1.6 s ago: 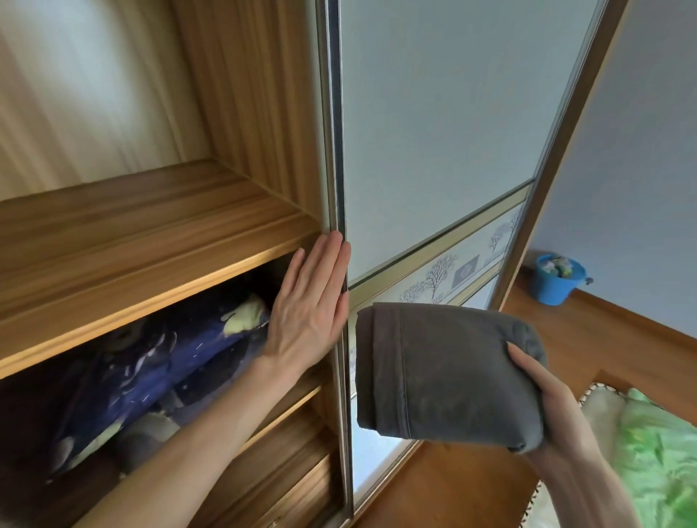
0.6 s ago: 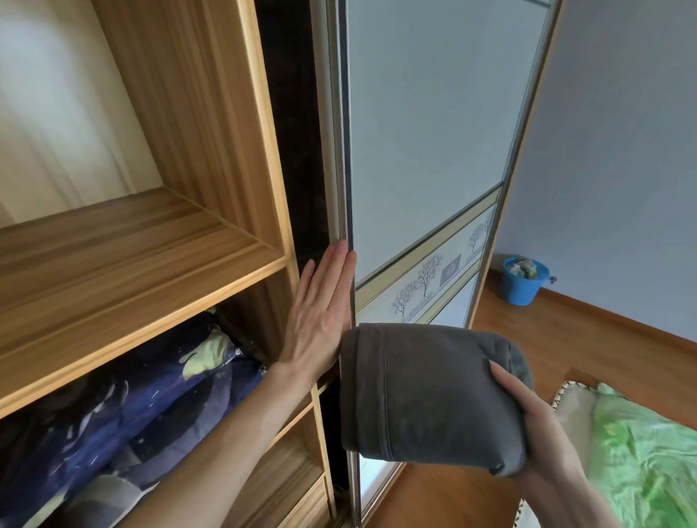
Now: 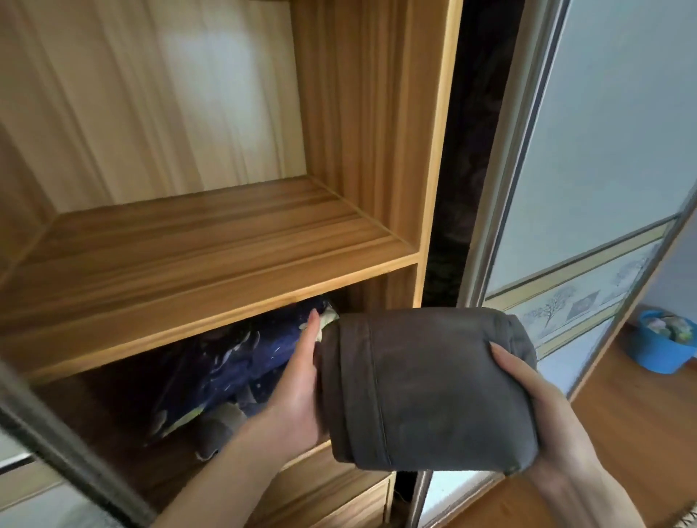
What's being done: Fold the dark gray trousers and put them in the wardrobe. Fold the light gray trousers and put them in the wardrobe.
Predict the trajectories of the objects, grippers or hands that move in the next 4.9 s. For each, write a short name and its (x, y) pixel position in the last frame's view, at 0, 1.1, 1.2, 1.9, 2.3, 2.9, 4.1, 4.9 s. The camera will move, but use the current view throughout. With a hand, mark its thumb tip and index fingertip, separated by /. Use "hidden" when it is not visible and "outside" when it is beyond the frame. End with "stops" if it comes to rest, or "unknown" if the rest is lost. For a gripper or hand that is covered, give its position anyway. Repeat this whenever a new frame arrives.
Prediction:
dark gray trousers: (427, 389) (242, 240) (240, 244) (241, 253) (244, 259) (230, 257) hidden hidden
left hand: (332, 312)/(372, 346) (184, 207)/(164, 212) (182, 212)/(158, 216) (216, 229)/(190, 221) (224, 242)/(204, 227) (344, 288)/(335, 258) outside unknown
right hand: (493, 351)/(469, 339) (277, 201)/(282, 207) (272, 203)/(283, 210) (250, 226)/(262, 208) (249, 235)/(266, 215) (386, 300)/(402, 261) outside unknown

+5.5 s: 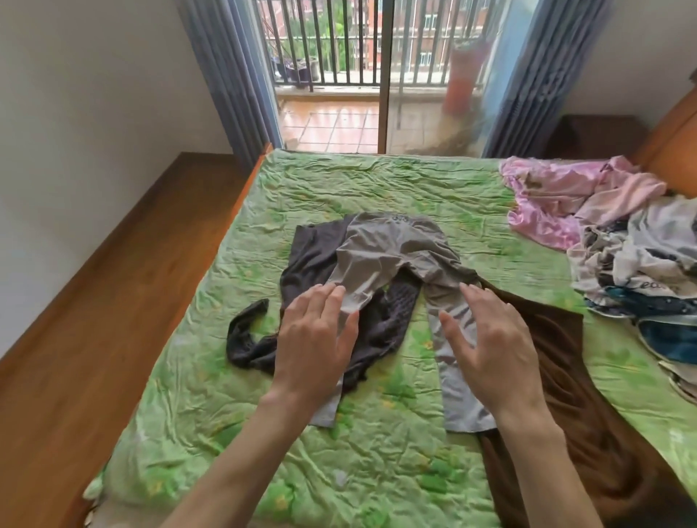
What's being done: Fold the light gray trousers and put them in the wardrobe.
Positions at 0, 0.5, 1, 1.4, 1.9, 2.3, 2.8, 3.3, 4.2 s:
light gray trousers: (394, 259) (394, 259) (394, 259) (398, 262) (392, 294) (394, 321) (395, 322) (393, 320) (395, 333)
left hand: (352, 310)/(338, 290) (357, 282)/(350, 274) (364, 300)/(356, 290) (358, 308)/(355, 311) (368, 344)/(361, 349) (379, 374)/(366, 379) (353, 333)/(344, 324) (346, 337)/(345, 325) (352, 269)/(341, 264)
right hand: (443, 318)/(463, 288) (432, 289)/(447, 278) (436, 314)/(449, 305) (432, 323)/(439, 322) (410, 376)/(416, 375) (396, 398)/(411, 404) (427, 336)/(450, 330) (435, 340)/(436, 341) (428, 265)/(443, 264)

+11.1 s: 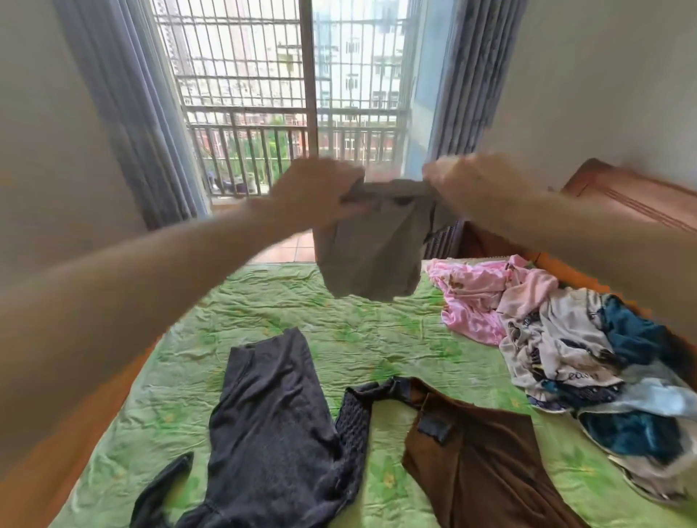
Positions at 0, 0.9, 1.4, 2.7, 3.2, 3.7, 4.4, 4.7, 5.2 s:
light gray trousers: (372, 245) (370, 467) (372, 485) (365, 470) (368, 457) (372, 450) (376, 468) (375, 491) (375, 491)
left hand: (369, 205)/(344, 196) outside outside (330, 458)/(325, 468) (342, 387)/(336, 392) (343, 353)/(345, 354) (339, 376)/(331, 365) (353, 458)/(350, 436) outside
right hand: (450, 170)/(444, 169) outside outside (375, 520)/(380, 510) (378, 385)/(383, 375) (378, 352)/(381, 351) (373, 378)/(378, 365) (369, 472)/(368, 450) outside

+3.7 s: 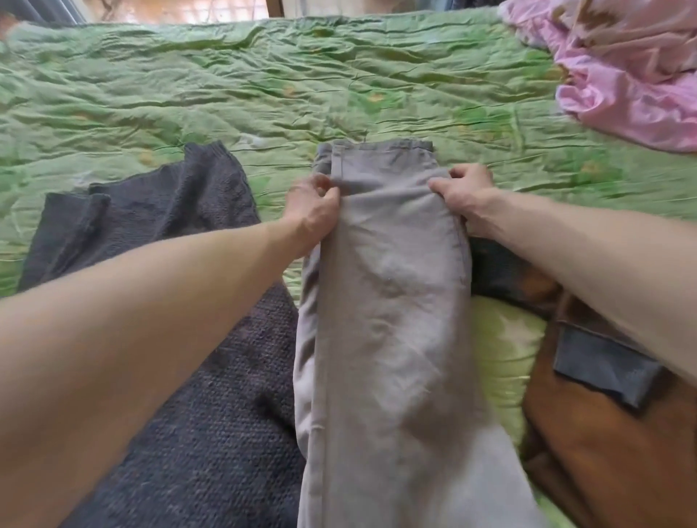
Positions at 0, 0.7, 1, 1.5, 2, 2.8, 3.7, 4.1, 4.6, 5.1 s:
light gray trousers: (392, 348) (401, 376) (403, 410) (403, 410) (403, 410) (413, 480) outside outside outside outside
left hand: (336, 190)/(342, 193) (330, 249)/(305, 222) (389, 501)/(374, 422) outside outside unknown
right hand: (429, 181)/(434, 180) (425, 246)/(436, 213) outside/(434, 462) outside outside outside outside outside outside outside

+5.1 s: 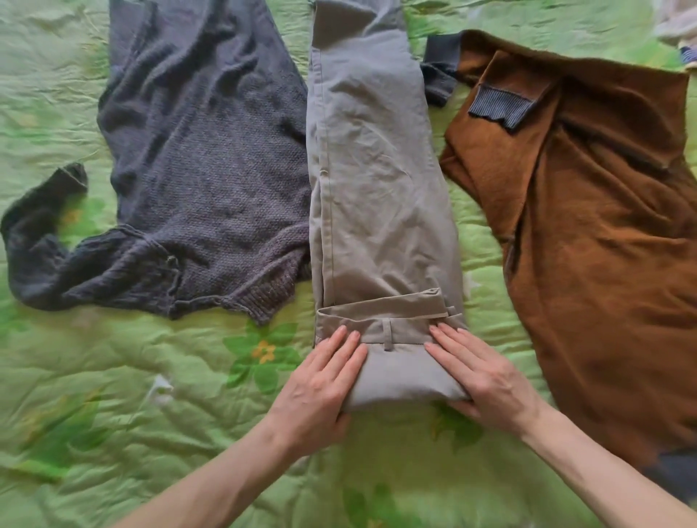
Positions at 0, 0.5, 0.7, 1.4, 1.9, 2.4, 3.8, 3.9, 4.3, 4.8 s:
light gray trousers: (381, 218) (389, 281) (387, 291) (382, 271) (380, 259) (380, 259) (387, 284) (388, 282) (383, 268) (384, 266)
left hand: (342, 409)/(361, 346) (341, 479)/(363, 455) (347, 451)/(347, 441) (333, 386)/(328, 357) (354, 391)/(342, 342) (364, 418)/(356, 353) (323, 388)/(308, 367) (336, 360)/(309, 351) (353, 395)/(350, 323) (338, 404)/(353, 347)
right hand: (436, 386)/(431, 337) (494, 495)/(481, 476) (478, 460)/(474, 446) (459, 332)/(458, 366) (409, 375)/(411, 332) (407, 384)/(413, 333) (466, 402)/(488, 357) (460, 370)/(492, 341) (415, 356)/(431, 308) (437, 405)/(422, 341)

